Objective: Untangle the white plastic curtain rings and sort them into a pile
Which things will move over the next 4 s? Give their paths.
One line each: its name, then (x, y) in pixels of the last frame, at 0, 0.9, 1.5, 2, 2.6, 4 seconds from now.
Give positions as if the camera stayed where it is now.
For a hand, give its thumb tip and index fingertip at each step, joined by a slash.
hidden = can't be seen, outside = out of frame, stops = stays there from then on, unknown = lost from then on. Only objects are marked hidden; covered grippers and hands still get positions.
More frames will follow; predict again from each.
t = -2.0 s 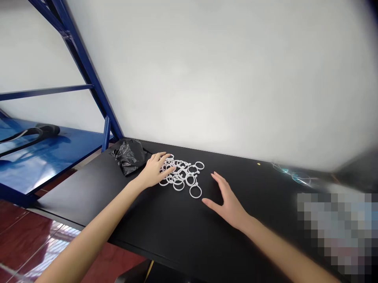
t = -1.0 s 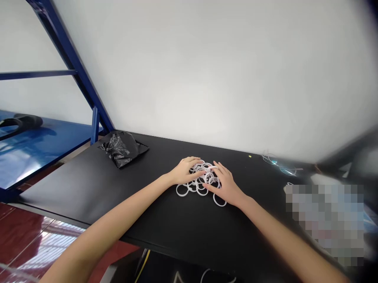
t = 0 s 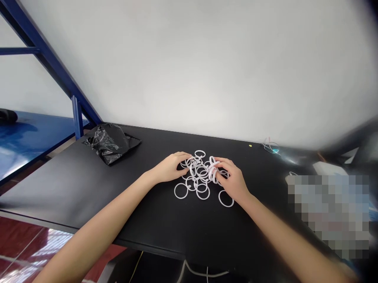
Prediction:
bunch of white curtain rings: (214, 171) (224, 175) (214, 164) (211, 165) (204, 165) (185, 161)
left hand: (189, 168)/(196, 159) (192, 161)/(198, 158) (204, 168)/(204, 155) (200, 158)/(198, 158) (195, 157)/(198, 153) (195, 156)/(194, 152)
right hand: (215, 169)/(213, 170) (221, 166)/(225, 168) (203, 157)/(203, 157) (200, 163)/(202, 160) (203, 162)/(204, 159) (211, 162)/(212, 165)

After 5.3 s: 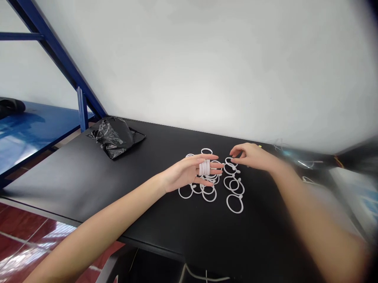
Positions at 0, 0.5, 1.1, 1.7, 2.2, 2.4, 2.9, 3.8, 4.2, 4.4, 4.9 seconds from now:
bunch of white curtain rings: (204, 167) (202, 163) (203, 164) (203, 163) (198, 161) (198, 161) (200, 165) (201, 164) stops
white curtain ring: (230, 169) (230, 169) (229, 168) (215, 163) (222, 192) (222, 192) (220, 162) hidden hidden hidden hidden
white curtain ring: hidden hidden hidden hidden hidden hidden hidden (222, 165) (225, 148) (224, 152) (209, 163)
left hand: (206, 158)/(219, 158) (200, 149)/(214, 151) (198, 147)/(214, 152) (196, 146)/(214, 151) (200, 149)/(210, 151) (200, 148)/(211, 152) (204, 153)/(212, 156) (206, 160)/(212, 153) (203, 153)/(211, 152) stops
right hand: (232, 160)/(232, 158) (224, 154)/(223, 156) (232, 166)/(232, 165) (219, 155)/(218, 157) (220, 168)/(224, 168) (223, 189)/(225, 186) (222, 161)/(225, 165) (225, 161)/(225, 163) (228, 143)/(230, 144) (222, 150)/(224, 151) (216, 159)/(214, 159)

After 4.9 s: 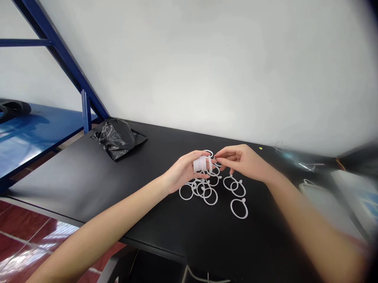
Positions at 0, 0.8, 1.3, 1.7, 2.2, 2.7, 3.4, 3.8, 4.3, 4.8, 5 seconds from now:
bunch of white curtain rings: (201, 164) (203, 170) (223, 195) (222, 193) (218, 183) (219, 186) (219, 184) (214, 190) (213, 188) (210, 189) (208, 190)
left hand: (203, 153)/(211, 155) (219, 176)/(223, 171) (230, 217)/(239, 225) (226, 217)/(244, 225) (225, 199)/(235, 202) (223, 198)/(224, 164) (213, 191)/(223, 186) (211, 190)/(219, 184) (211, 189)/(211, 190) (207, 185)/(213, 180) (208, 183)/(212, 181)
right hand: (217, 160)/(214, 161) (222, 149)/(221, 156) (221, 193)/(200, 181) (213, 183)/(204, 181) (239, 207)/(227, 202) (224, 192)/(225, 203) (210, 202)/(212, 195) (209, 192)/(205, 204) (217, 184)/(200, 195) (214, 189)/(213, 197) (212, 189)/(213, 200)

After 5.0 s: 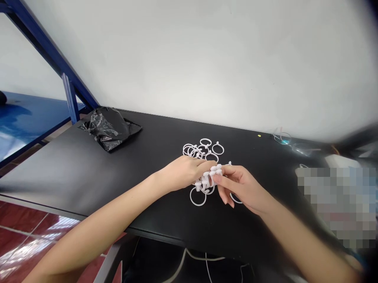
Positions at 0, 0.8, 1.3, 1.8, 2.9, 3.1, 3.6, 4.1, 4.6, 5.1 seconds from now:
bunch of white curtain rings: (208, 178) (210, 179) (213, 185) (212, 179) (217, 176) (220, 175) (217, 174) (218, 174) (225, 179) (231, 181)
left hand: (207, 171)/(212, 169) (206, 171)/(212, 171) (212, 184)/(215, 183) (212, 185)/(223, 164) (209, 170)/(198, 180) (213, 168)/(196, 176) (208, 173)/(217, 166) (200, 166)/(198, 175) (213, 178)/(201, 182) (217, 181)/(204, 185)
right hand: (212, 176)/(214, 187) (217, 176)/(218, 195) (226, 193)/(235, 220) (210, 188)/(215, 199) (220, 176)/(219, 200) (224, 177)/(224, 204) (205, 187)/(205, 189) (212, 177)/(210, 191) (219, 183)/(219, 205) (226, 183)/(224, 209)

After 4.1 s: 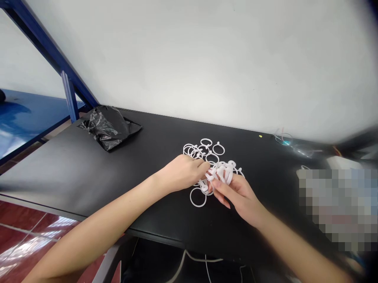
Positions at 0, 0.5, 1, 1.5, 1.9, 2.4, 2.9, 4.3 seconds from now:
bunch of white curtain rings: (219, 175) (226, 181) (231, 183) (229, 178) (226, 180) (233, 175) (236, 178) (221, 177)
left hand: (200, 167)/(198, 175) (214, 179)/(201, 183) (218, 182)/(204, 186) (217, 178)/(218, 174) (215, 175)/(220, 169) (213, 172)/(204, 181) (214, 173)/(204, 182) (208, 177)/(228, 170)
right hand: (212, 178)/(210, 192) (220, 184)/(220, 207) (227, 185)/(225, 211) (216, 185)/(213, 196) (207, 187)/(207, 197) (222, 178)/(220, 195) (225, 179)/(225, 201) (215, 183)/(213, 203)

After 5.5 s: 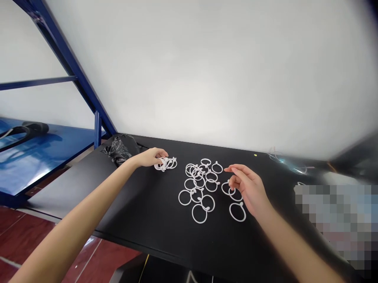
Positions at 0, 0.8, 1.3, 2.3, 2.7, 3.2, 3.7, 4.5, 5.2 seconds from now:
bunch of white curtain rings: (166, 164) (158, 165) stops
bunch of white curtain rings: (192, 171) (192, 171) (195, 173) (197, 187) (203, 195) (205, 198) (204, 194) (206, 193) (212, 191)
white curtain ring: hidden hidden hidden (214, 179) (231, 192) (223, 191) hidden hidden hidden
left hand: (163, 163)/(168, 161) (196, 170)/(190, 165) (191, 170)/(194, 170) (208, 175)/(205, 177) (212, 183)/(214, 182) (220, 192)/(220, 182) (214, 184)/(215, 181) (221, 181)/(234, 187) (214, 192)/(222, 189)
right hand: (231, 168)/(230, 169) (206, 173)/(201, 168) (217, 174)/(214, 173) (217, 177)/(216, 175) (217, 182)/(218, 182) (218, 186)/(219, 180) (221, 183)/(221, 178) (204, 207)/(211, 187) (210, 210)/(208, 199)

